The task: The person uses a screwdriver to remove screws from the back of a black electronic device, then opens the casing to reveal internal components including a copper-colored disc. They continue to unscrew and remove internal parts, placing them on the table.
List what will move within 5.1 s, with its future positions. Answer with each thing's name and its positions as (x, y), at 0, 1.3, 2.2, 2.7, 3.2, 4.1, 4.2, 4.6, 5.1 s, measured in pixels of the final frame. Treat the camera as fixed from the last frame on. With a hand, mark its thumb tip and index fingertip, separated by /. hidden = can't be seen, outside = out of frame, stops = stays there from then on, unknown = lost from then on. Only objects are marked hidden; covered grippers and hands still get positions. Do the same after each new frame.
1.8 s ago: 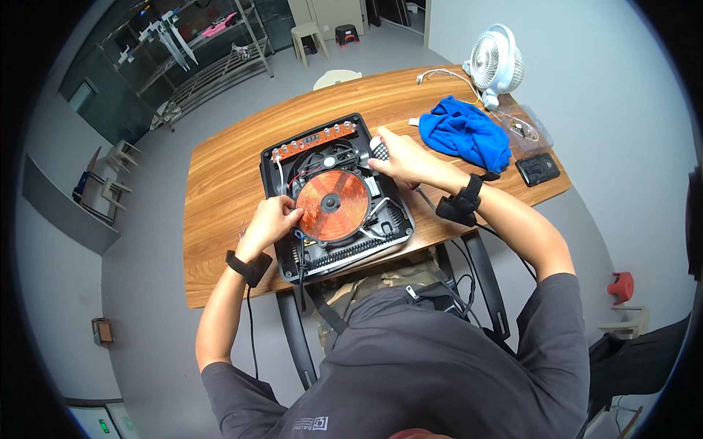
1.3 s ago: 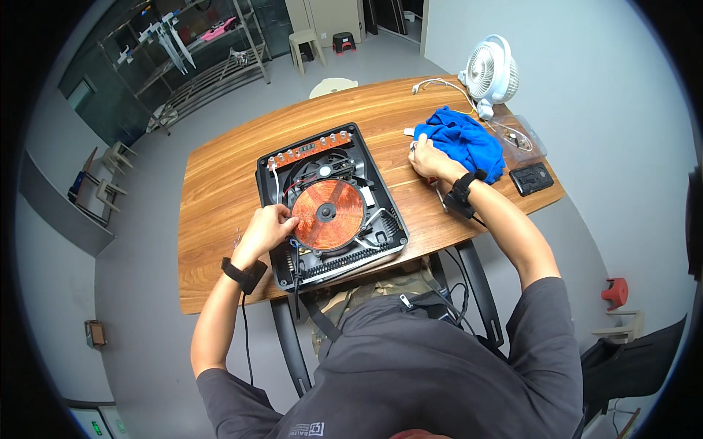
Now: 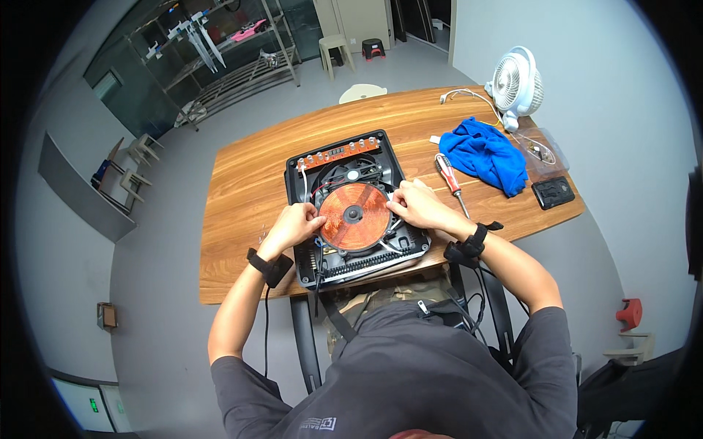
red and white screwdriver: (450, 180) (450, 180) (450, 180) (450, 180) (450, 180) (450, 180) (450, 180) (447, 180) (401, 110)
copper coil disc: (354, 215) (356, 179) (353, 183) (351, 185) (349, 185) (346, 186) (341, 188) stops
left hand: (323, 218)/(315, 222) (323, 180)/(316, 184) (326, 180)/(319, 180) (303, 218)/(302, 215) (307, 240)/(303, 234) (309, 239)/(305, 235) (309, 240)/(305, 235) (310, 241)/(307, 236) (307, 227)/(302, 226)
right hand: (388, 208)/(397, 208) (384, 180)/(395, 185) (386, 179)/(395, 180) (388, 179)/(397, 181) (389, 178)/(399, 183) (393, 174)/(398, 171) (401, 168)/(408, 160) (438, 169)/(451, 156) (402, 97)/(415, 80)

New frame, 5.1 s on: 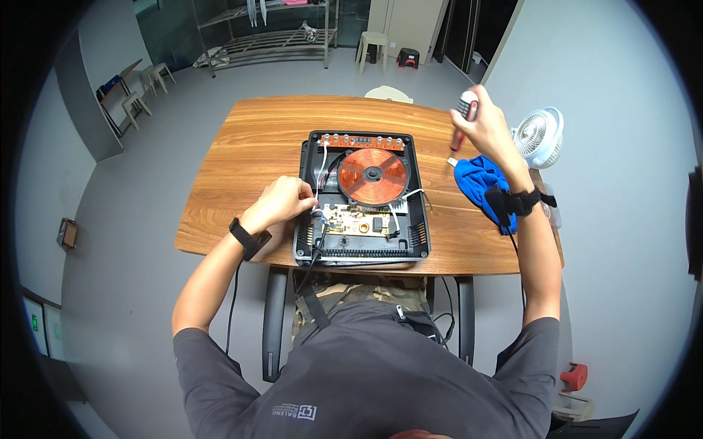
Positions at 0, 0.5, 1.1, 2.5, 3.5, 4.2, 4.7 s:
red and white screwdriver: (461, 126) (321, 161) (325, 167) (328, 169) hidden hidden hidden
left hand: (314, 202)/(308, 200) (328, 191)/(325, 180) (327, 190)/(326, 183) (331, 179)/(321, 167) (321, 184)/(316, 176) (317, 186)/(314, 179) (318, 185)/(313, 181)
right hand: (450, 115)/(465, 104) (312, 167)/(323, 141) (315, 174)/(322, 148) (311, 156)/(329, 150) (308, 166)/(312, 152) (306, 163)/(314, 150) (302, 164)/(310, 150)

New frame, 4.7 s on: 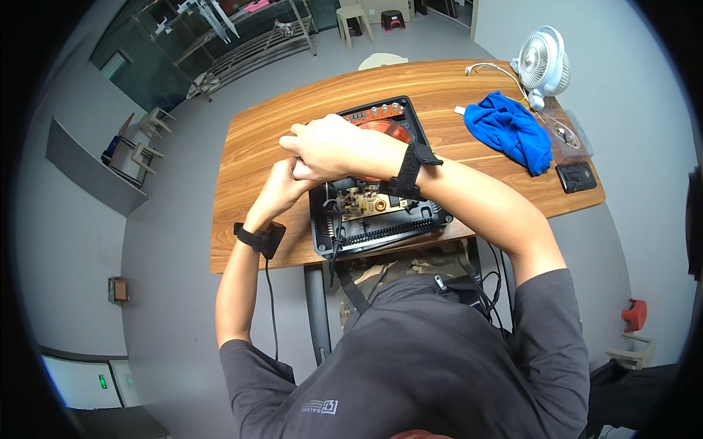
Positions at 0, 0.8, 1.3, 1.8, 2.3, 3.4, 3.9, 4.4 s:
red and white screwdriver: hidden hidden (302, 160) (304, 157) (312, 164) (326, 158) (319, 169) (319, 176)
left hand: (322, 177)/(316, 175) (328, 176)/(318, 173) (327, 179)/(321, 173) (328, 178)/(322, 173) (332, 182)/(328, 175) (288, 189)/(287, 188) (287, 195)/(286, 196) (307, 183)/(305, 179)
right hand: (294, 164)/(299, 147) (291, 162)/(306, 143) (294, 170)/(298, 149) (305, 165)/(306, 141) (299, 161)/(310, 139) (305, 143)/(318, 122) (299, 156)/(312, 136) (297, 169)/(312, 144)

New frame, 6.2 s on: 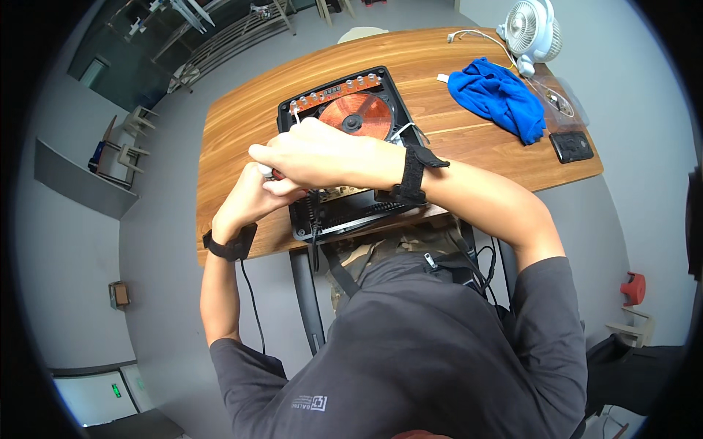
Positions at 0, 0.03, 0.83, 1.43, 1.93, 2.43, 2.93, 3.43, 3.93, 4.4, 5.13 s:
left hand: (300, 193)/(297, 180) (300, 193)/(297, 179) (304, 194)/(298, 172) (297, 186)/(294, 174) (300, 184)/(295, 162) (301, 187)/(294, 161) (302, 186)/(296, 163) (305, 188)/(296, 161) (305, 188)/(298, 171) stops
right hand: (270, 184)/(275, 157) (271, 183)/(275, 157) (272, 175)/(282, 152) (277, 171)/(283, 152) (274, 171)/(273, 155) (278, 172)/(273, 163) (275, 177)/(273, 162) (280, 173)/(279, 158) (281, 174)/(278, 161) (274, 172)/(273, 154) (279, 176)/(278, 152)

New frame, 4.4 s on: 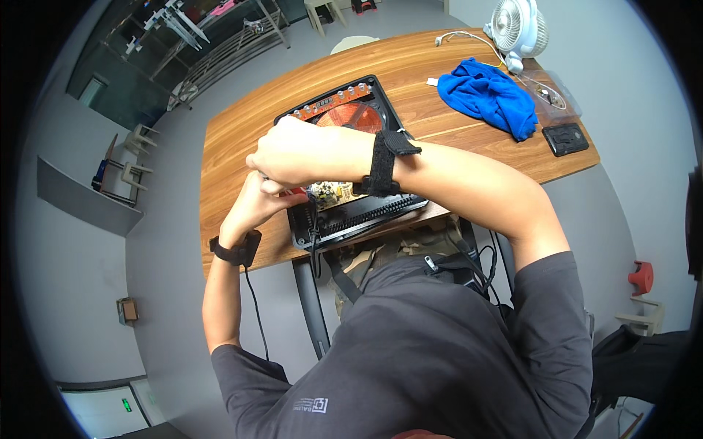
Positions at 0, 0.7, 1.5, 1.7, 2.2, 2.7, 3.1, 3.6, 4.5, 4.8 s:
red and white screwdriver: (281, 189) (269, 181) (265, 183) (268, 183) (270, 176) (277, 177) (266, 164) (310, 97) (432, 124) (434, 129)
left hand: (302, 201)/(294, 182) (303, 201)/(295, 178) (300, 199)/(292, 175) (304, 199)/(295, 181) (303, 197)/(294, 183) (302, 217)/(300, 205) (286, 204)/(283, 199) (251, 201)/(249, 199) (255, 194)/(250, 194) (269, 182)/(264, 182)
right hand: (271, 185)/(269, 167) (276, 188)/(274, 165) (268, 190)/(264, 164) (276, 189)/(270, 166) (271, 185)/(274, 160) (257, 178)/(263, 150) (251, 164)/(266, 135) (333, 74)/(353, 61) (430, 105)/(442, 107) (427, 111)/(443, 111)

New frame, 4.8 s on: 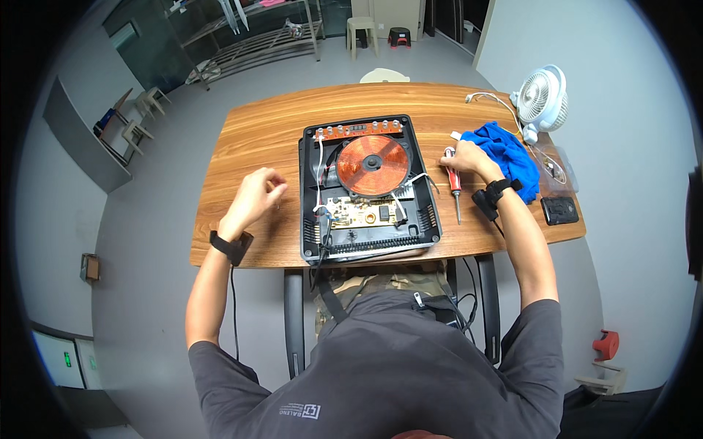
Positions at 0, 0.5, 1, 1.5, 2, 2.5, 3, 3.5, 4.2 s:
left hand: (285, 188)/(279, 186) (317, 205)/(317, 199) (320, 209)/(317, 206) (320, 209)/(318, 206) (322, 208)/(322, 204) (325, 203)/(324, 198) (313, 198)/(311, 194) (319, 219)/(322, 204) (321, 211)/(320, 209)
right hand: (443, 161)/(456, 164) (438, 158)/(458, 153) (354, 196)/(352, 183) (342, 214)/(343, 207) (337, 208)/(341, 207) (337, 207)/(340, 206) (339, 213)/(343, 207) (344, 213)/(346, 209) (340, 208)/(343, 207)

